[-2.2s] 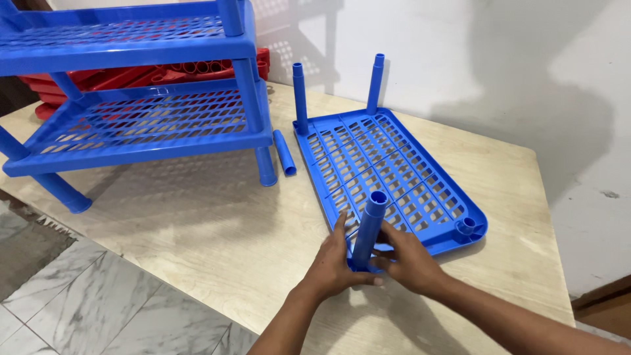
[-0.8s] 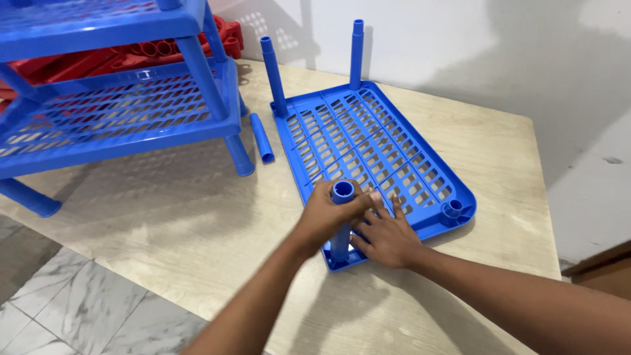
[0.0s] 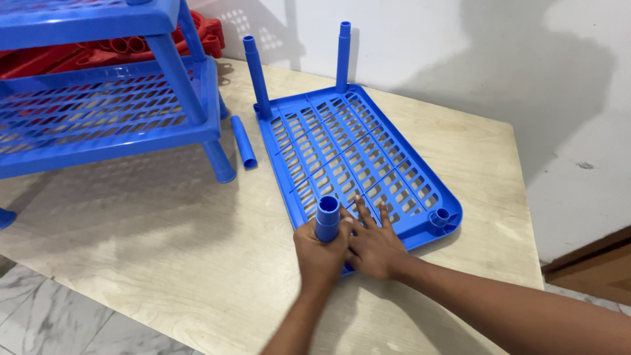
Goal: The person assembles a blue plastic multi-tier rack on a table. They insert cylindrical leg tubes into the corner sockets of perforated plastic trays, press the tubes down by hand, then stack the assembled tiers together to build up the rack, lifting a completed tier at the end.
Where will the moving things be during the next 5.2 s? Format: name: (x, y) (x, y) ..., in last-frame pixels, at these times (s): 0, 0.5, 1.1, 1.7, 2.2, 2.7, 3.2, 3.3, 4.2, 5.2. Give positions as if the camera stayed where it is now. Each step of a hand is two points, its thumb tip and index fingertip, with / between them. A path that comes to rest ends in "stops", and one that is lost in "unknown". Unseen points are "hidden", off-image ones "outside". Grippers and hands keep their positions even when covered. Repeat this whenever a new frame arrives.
blue plastic leg tube: (327, 231) (317, 237) (319, 217) (301, 214) (279, 219) (282, 218) (282, 227) (282, 225) (271, 221) (259, 216)
left hand: (348, 222)/(348, 226) (355, 225)/(341, 221) (343, 202)/(344, 209) (339, 196)/(322, 199) (297, 176)/(306, 211) (323, 211)/(308, 221) (315, 204)/(304, 218) (306, 204)/(305, 219) (311, 210)/(283, 209) (312, 212)/(291, 203)
right hand: (345, 255)/(337, 231) (339, 248)/(331, 215) (335, 240)/(328, 212) (327, 236)/(326, 211) (329, 251)/(320, 220) (326, 251)/(318, 220) (333, 252)/(325, 219) (332, 252)/(324, 221) (329, 250)/(325, 218) (328, 248)/(325, 216)

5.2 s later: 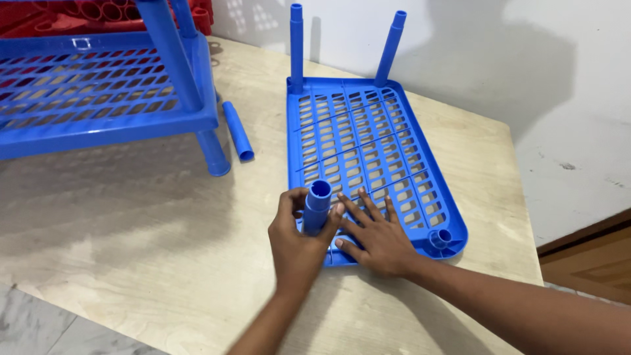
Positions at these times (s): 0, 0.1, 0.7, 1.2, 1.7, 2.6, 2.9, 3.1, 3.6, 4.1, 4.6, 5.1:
blue perforated plastic tray: (365, 166) (367, 166) (366, 167) (365, 164) (368, 161) (320, 179) (329, 176) (330, 175) (327, 174) (325, 172) (320, 173) (319, 174)
blue plastic leg tube: (314, 217) (314, 217) (310, 216) (210, 207) stops
blue plastic leg tube: (238, 131) (238, 131) (238, 131) (238, 131) (243, 124) (220, 41) (284, 174) (319, 226) (337, 246) (356, 246) (351, 248) (367, 244)
left hand: (339, 209)/(314, 199) (349, 200)/(316, 193) (342, 237)/(328, 233) (288, 137)/(266, 115) (264, 146)/(234, 117) (238, 31)/(252, 40) (319, 144)/(314, 178) (347, 201)/(347, 220) (361, 231)/(357, 239) (376, 237)/(367, 246) (374, 261)/(364, 260) (390, 217)/(370, 220)
right hand: (340, 246)/(334, 212) (344, 246)/(336, 213) (336, 248)/(331, 215) (335, 243)/(331, 218) (337, 238)/(331, 206) (323, 196)/(316, 178) (364, 224)/(362, 191) (360, 227)/(361, 195) (353, 229)/(355, 198) (354, 232)/(347, 202) (345, 249)/(345, 206) (343, 239)/(349, 196)

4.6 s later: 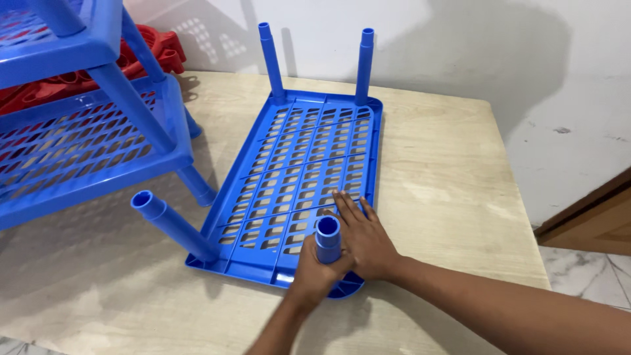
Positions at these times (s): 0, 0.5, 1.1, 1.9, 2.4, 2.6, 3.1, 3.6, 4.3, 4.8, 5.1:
blue plastic leg tube: (329, 250) (328, 245) (332, 253) (335, 236) (330, 237) (331, 237) (333, 237) (328, 240) (325, 237) (328, 235) (329, 241)
left hand: (356, 259)/(347, 259) (352, 217)/(336, 223) (360, 238)/(344, 242) (352, 223)/(343, 229) (358, 251)/(348, 237) (355, 232)/(320, 226) (349, 238)/(347, 245) (359, 248)/(329, 226) (349, 243)/(342, 246) (353, 214)/(331, 219) (352, 217)/(342, 240)
right hand: (333, 249)/(327, 207) (332, 239)/(331, 196) (329, 246)/(323, 212) (330, 250)/(312, 213) (330, 249)/(314, 212) (330, 253)/(317, 209) (328, 250)/(310, 213) (327, 250)/(314, 212) (327, 253)/(313, 211) (322, 257)/(308, 212) (331, 253)/(321, 209)

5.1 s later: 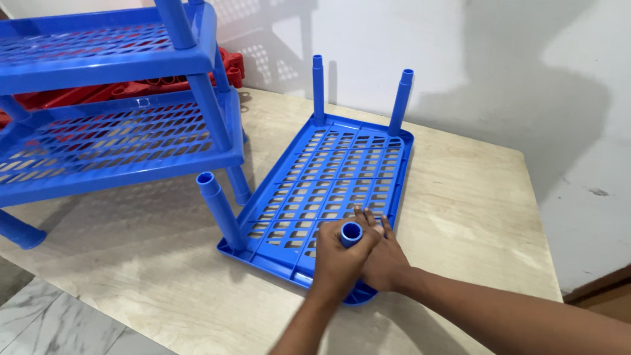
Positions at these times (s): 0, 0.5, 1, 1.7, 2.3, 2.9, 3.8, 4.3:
blue perforated plastic tray: (328, 195) (331, 193) (319, 204) (355, 157) (424, 74) (438, 95) hidden hidden
blue plastic leg tube: (223, 212) (223, 212) (223, 212) (440, 106) hidden hidden hidden outside
blue plastic leg tube: (351, 252) (356, 263) (356, 263) (513, 241) (354, 212) (299, 157) outside hidden
left hand: (380, 227)/(369, 246) (314, 225)/(309, 211) (231, 240)/(231, 218) (286, 139)/(287, 125) (340, 125)/(328, 112) (264, 84)/(274, 60) unknown
right hand: (351, 266)/(347, 223) (352, 248)/(347, 222) (257, 241)/(261, 232) (357, 195)/(369, 179) (513, 162)/(495, 154) (569, 122)/(536, 112) unknown

